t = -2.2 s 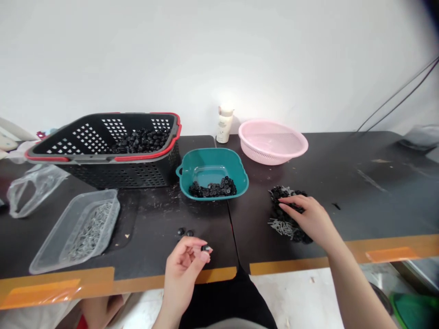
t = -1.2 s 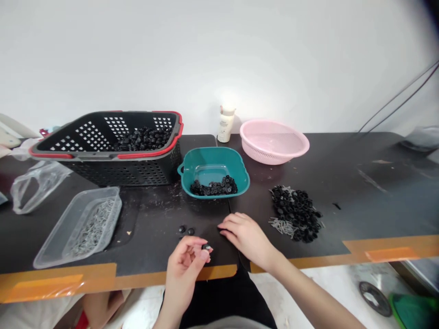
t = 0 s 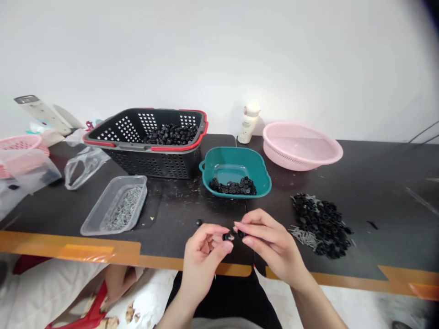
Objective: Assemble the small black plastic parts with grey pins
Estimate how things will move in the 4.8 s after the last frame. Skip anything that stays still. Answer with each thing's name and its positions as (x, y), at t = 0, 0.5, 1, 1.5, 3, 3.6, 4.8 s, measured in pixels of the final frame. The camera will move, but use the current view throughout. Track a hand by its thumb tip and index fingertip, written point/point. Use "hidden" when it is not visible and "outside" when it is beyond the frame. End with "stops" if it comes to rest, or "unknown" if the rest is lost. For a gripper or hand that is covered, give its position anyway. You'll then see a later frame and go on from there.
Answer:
small black plastic housing: (241, 234) (233, 241) (232, 241) (231, 243) (232, 253) stops
left hand: (231, 242)/(228, 234) (233, 246)/(226, 241) (234, 249)/(224, 248) (231, 245)/(222, 247) (249, 279)/(243, 239) (242, 259)/(235, 261) (238, 255)/(240, 241)
right hand: (242, 239)/(234, 226) (233, 250)/(242, 233) (233, 248)/(245, 238) (234, 252)/(247, 245) (241, 257)/(246, 254) (239, 250)/(244, 251) (240, 254)/(247, 257)

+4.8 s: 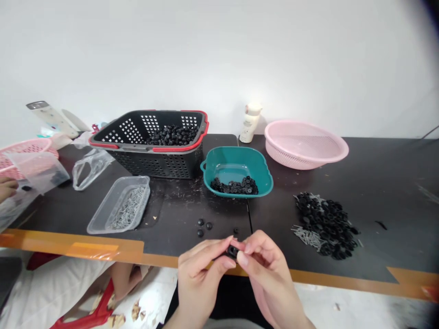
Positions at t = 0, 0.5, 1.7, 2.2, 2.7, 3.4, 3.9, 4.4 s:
small round black wheel: (236, 231) (236, 231) (236, 231) (236, 231) (231, 234) (221, 240) (224, 246) (221, 233)
small black plastic housing: (233, 251) (229, 249) (199, 231) (201, 226) (201, 226) hidden hidden hidden
grey pin: hidden hidden hidden hidden hidden (239, 243) (226, 247) hidden
left hand: (236, 253)/(238, 239) (233, 252)/(233, 251) (199, 240)/(199, 235) (230, 243)/(234, 232) (232, 247)/(231, 243) (221, 241)/(220, 236) (228, 250)/(223, 247) (222, 230)/(222, 226)
right hand: (239, 253)/(246, 255) (236, 250)/(240, 255) (243, 236)/(240, 223) (253, 239)/(250, 226) (300, 218)/(298, 225) (243, 243)/(238, 246) (234, 246)/(225, 250) (286, 225)/(283, 221)

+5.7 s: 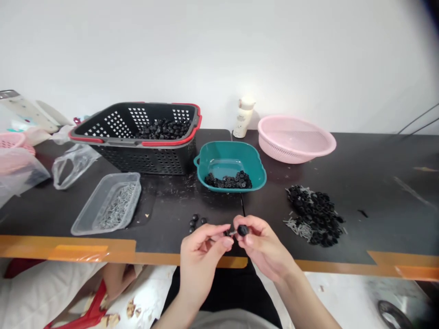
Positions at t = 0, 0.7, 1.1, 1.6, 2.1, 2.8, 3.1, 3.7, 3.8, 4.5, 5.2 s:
small black plastic housing: (242, 230) (232, 235) (233, 233) (229, 233) (225, 242) (227, 247) (228, 250) (231, 255) (233, 259) (232, 256) (231, 261)
left hand: (233, 236)/(230, 228) (231, 238)/(230, 232) (235, 245)/(229, 239) (230, 242)/(228, 237) (240, 257)/(227, 237) (248, 255)/(228, 241) (241, 247)/(229, 240) (241, 257)/(230, 247) (242, 257)/(233, 249) (236, 254)/(238, 245) (233, 252)/(232, 255)
right hand: (243, 243)/(241, 223) (231, 246)/(235, 235) (236, 237)/(235, 229) (233, 236)/(233, 228) (233, 243)/(229, 236) (234, 243)/(227, 243) (236, 247)/(229, 246) (236, 258)/(229, 240) (237, 266)/(222, 250) (236, 257)/(219, 246) (233, 262)/(216, 256)

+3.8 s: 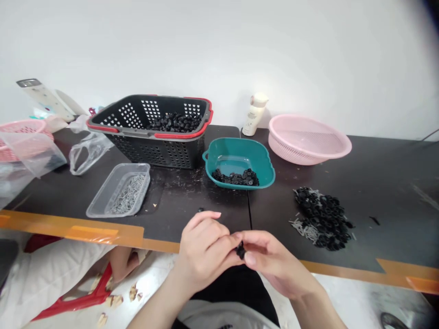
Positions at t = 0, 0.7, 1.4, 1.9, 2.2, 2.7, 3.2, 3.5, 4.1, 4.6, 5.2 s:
small black plastic housing: (240, 250) (238, 247) (237, 252) (234, 251) (237, 257) (225, 235) (221, 229) (224, 230) (227, 239) stops
left hand: (249, 248)/(240, 241) (242, 246)/(245, 238) (240, 243)/(238, 247) (237, 241)/(235, 246) (244, 249)/(237, 254) (209, 224)/(208, 210) (208, 217)/(216, 206) (228, 235)/(231, 219) (233, 236)/(234, 233) (235, 241)/(234, 236) (231, 239)/(233, 235)
right hand: (244, 257)/(228, 241) (243, 249)/(226, 237) (240, 253)/(222, 246) (234, 255)/(217, 240) (244, 263)/(221, 254) (226, 239)/(216, 236) (222, 229)/(213, 228) (227, 232)/(215, 226) (228, 241)/(216, 239) (230, 245)/(215, 238) (230, 243)/(215, 234)

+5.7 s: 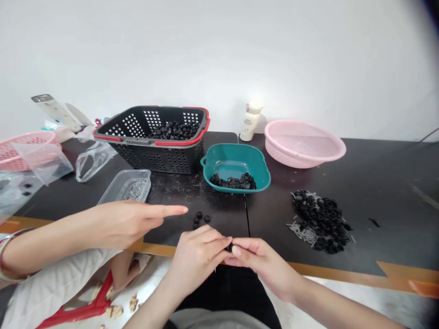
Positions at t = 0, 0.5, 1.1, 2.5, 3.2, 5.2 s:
small black plastic housing: (230, 248) hidden hidden (213, 234) stops
handful of black plastic parts: hidden hidden hidden (316, 212) (286, 198) (184, 215)
left hand: (232, 245)/(233, 242) (244, 252)/(243, 253) (214, 237)/(214, 222) (360, 292)/(372, 298) (340, 276)/(354, 284) unknown
right hand: (231, 249)/(217, 242) (240, 257)/(227, 254) (240, 245)/(235, 236) (311, 214)/(313, 209) (274, 189)/(273, 185) (308, 198)/(298, 191)

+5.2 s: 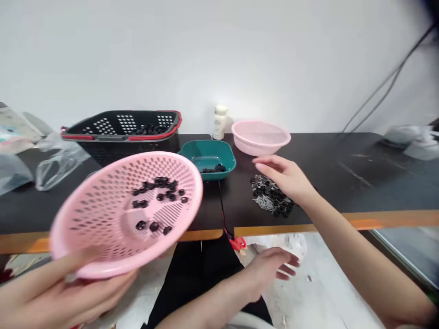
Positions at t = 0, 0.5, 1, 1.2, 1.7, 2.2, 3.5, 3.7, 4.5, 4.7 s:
small black plastic piece: hidden hidden (241, 200) (226, 211) (217, 214) (217, 214) (209, 213) (208, 213) (205, 211) (204, 211)
right hand: (256, 166)/(251, 165) (257, 192)/(256, 194) (241, 201)/(241, 205) (225, 211)/(221, 209) (255, 189)/(253, 192) (250, 183)/(255, 185) (233, 164)/(231, 162) (218, 157)/(217, 155) (210, 202)/(206, 208) (207, 210)/(203, 210)

